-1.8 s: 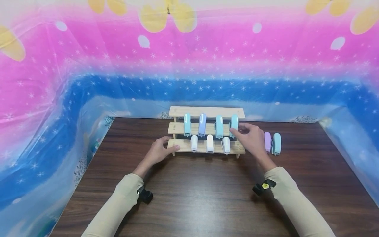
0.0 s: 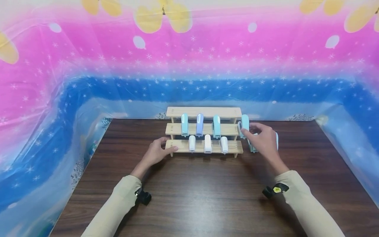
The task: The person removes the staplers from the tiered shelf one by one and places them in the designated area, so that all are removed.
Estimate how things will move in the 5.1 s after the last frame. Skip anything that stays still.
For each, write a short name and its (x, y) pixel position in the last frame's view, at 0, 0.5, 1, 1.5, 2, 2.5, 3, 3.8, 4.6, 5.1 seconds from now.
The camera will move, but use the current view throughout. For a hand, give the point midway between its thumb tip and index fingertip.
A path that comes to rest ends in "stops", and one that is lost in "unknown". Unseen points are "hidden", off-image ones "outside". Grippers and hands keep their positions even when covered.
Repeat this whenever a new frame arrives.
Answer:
teal stapler: (245, 125) (254, 124) (262, 123) (271, 123) (281, 127) (289, 131) (290, 135) (285, 140) stops
right hand: (239, 127) (247, 125) (256, 125) (264, 125) (274, 128) (282, 131) (283, 135) (278, 140) (278, 141) (281, 137)

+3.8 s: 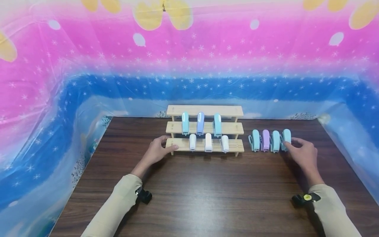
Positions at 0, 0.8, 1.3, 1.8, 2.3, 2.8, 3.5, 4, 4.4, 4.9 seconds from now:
right hand: (280, 139) (279, 140) (282, 136) (276, 132) (266, 129) (255, 126) (238, 125) (226, 124) (219, 125) (215, 125)

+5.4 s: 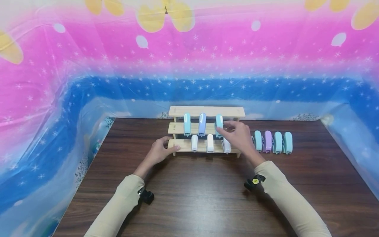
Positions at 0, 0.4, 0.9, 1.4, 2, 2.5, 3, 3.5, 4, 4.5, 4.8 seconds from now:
teal stapler: (219, 125) (219, 125) (220, 125) (224, 126) (233, 125) (241, 124) (249, 124) (261, 124) (274, 125) (287, 124) (292, 124)
right hand: (215, 125) (214, 126) (215, 126) (218, 126) (227, 126) (236, 125) (244, 124) (254, 125) (267, 126) (280, 124) (284, 124)

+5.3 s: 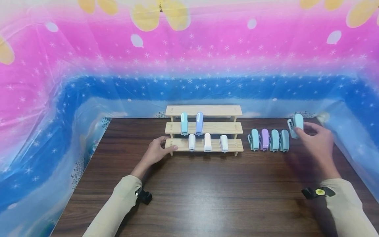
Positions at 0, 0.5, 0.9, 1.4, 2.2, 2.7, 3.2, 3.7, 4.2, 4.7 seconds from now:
teal stapler: (298, 125) (300, 130) (298, 136) (295, 139) stops
right hand: (290, 125) (293, 130) (292, 134) (289, 137) (289, 137) (290, 131) (284, 122) (265, 122) (247, 121) (232, 123)

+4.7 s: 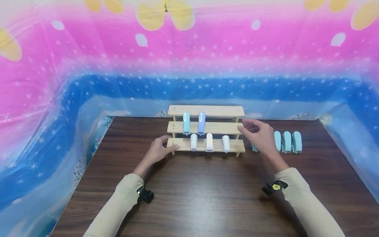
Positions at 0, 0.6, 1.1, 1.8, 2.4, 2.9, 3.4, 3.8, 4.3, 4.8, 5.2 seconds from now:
lavender-blue stapler: (202, 122) (202, 122) (202, 122) (202, 122) (202, 122) (201, 123) (204, 123) (209, 122) (218, 121) (229, 121) (239, 121)
right hand: (234, 123) (215, 124) (205, 123) (197, 124) (197, 124) (197, 124) (199, 124) (204, 123) (213, 122) (223, 122) (233, 122)

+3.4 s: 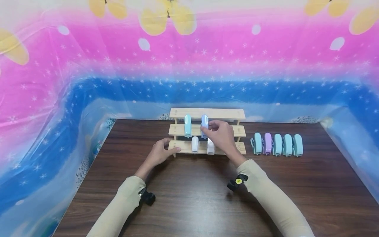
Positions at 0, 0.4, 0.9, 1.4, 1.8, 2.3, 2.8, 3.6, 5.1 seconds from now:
lavender-blue stapler: (205, 125) (210, 124) (219, 123) (230, 123) (240, 124) (250, 124) (261, 125) (283, 127) (312, 140)
right hand: (200, 126) (205, 126) (214, 125) (225, 124) (234, 124) (244, 124) (255, 125) (276, 126) (305, 139)

